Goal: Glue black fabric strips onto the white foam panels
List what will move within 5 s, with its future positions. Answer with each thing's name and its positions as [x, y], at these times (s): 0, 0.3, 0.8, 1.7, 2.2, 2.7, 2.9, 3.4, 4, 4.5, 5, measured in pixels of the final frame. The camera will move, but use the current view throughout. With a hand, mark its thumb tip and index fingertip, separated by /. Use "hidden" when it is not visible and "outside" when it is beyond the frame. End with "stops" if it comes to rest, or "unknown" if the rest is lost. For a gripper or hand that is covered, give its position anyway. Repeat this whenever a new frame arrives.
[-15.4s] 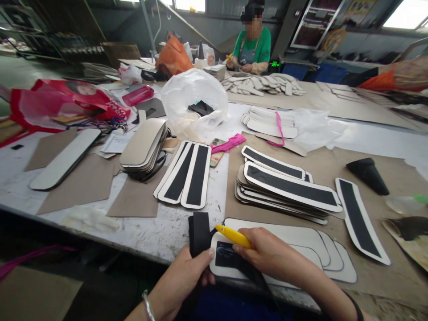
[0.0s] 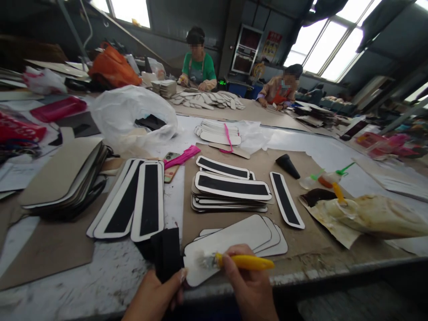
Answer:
yellow-handled glue brush: [235, 261] [255, 257] [288, 242] [213, 263] [239, 257] [280, 254] [293, 251] [202, 238] [196, 239] [247, 238] [262, 234]
bunch of black fabric strips: [165, 252] [165, 252] [162, 251] [169, 280] [172, 285] [161, 291] [146, 280] [161, 249] [164, 245] [165, 247] [168, 247]
black fabric strip: hidden hidden hidden [188, 264] [211, 258] [232, 277] [283, 275] [227, 258] [221, 255] [235, 253] [226, 252]
white foam panel: [226, 248] [228, 249] [228, 250] [233, 278] [233, 278] [233, 278] [233, 278] [221, 250] [219, 239] [228, 250] [236, 247]
left hand: [188, 265]/[182, 297] [189, 265]/[184, 292] [188, 261]/[184, 285] [201, 285]/[204, 317] [200, 286]/[213, 313] [184, 294]/[188, 297] [178, 277]/[175, 281] [186, 259]/[186, 265] [188, 253]/[184, 267] [188, 255]/[181, 272] [191, 255]/[181, 280]
right hand: [232, 256]/[230, 258] [241, 252]/[240, 251] [281, 236]/[281, 233] [192, 270]/[197, 304] [218, 244]/[223, 254] [263, 234]/[260, 236] [266, 255]/[268, 261] [200, 251]/[209, 255] [196, 248]/[199, 252] [248, 243]/[249, 248] [262, 238]/[263, 239]

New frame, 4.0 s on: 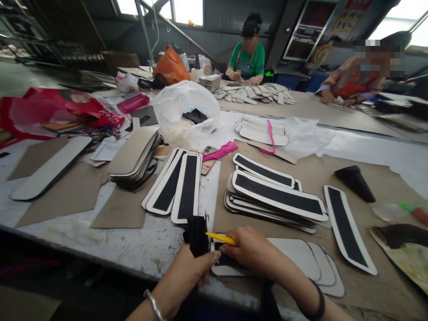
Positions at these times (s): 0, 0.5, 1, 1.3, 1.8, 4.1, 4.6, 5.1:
yellow-handled glue brush: [225, 239] [285, 259] [305, 260] [303, 258] [326, 265] [347, 296] [362, 298] [349, 292]
bunch of black fabric strips: [197, 235] [198, 237] [200, 238] [201, 238] [201, 238] [190, 247] [190, 247] [154, 241]
black fabric strip: [251, 266] [264, 267] [249, 262] [247, 263] [250, 263] [245, 268] [258, 272] [178, 181]
white foam panel: [265, 258] [270, 269] [266, 269] [258, 265] [261, 266] [248, 272] [259, 276] [178, 182]
left hand: [218, 251]/[212, 263] [218, 253]/[210, 268] [221, 254]/[209, 275] [221, 254]/[210, 274] [220, 255]/[209, 281] [215, 261]/[204, 274] [210, 266]/[205, 273] [185, 243]/[180, 253]
right hand: [225, 248]/[227, 253] [286, 265]/[286, 271] [304, 264]/[304, 266] [300, 262]/[303, 266] [320, 262]/[318, 271] [317, 278]/[329, 300] [322, 275]/[320, 290] [335, 261]/[306, 263]

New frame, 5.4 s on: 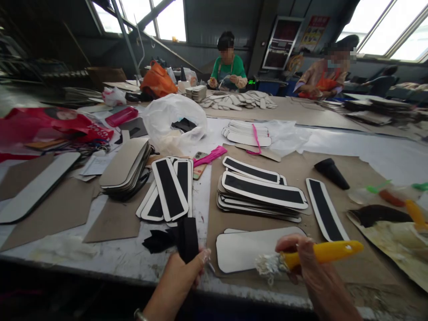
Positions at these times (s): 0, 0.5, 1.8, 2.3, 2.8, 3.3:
yellow-handled glue brush: [309, 256] [272, 251] outside outside [372, 259] [279, 255]
bunch of black fabric strips: [182, 240] [197, 235] hidden hidden [202, 236] [197, 236]
white foam panel: [261, 250] [264, 247] hidden hidden [273, 249] [257, 248]
left hand: [209, 249]/[206, 259] [218, 250]/[217, 256] unknown
right hand: [301, 236]/[281, 248] [253, 244]/[256, 245] outside outside [356, 244]/[350, 246] [266, 247]/[269, 249]

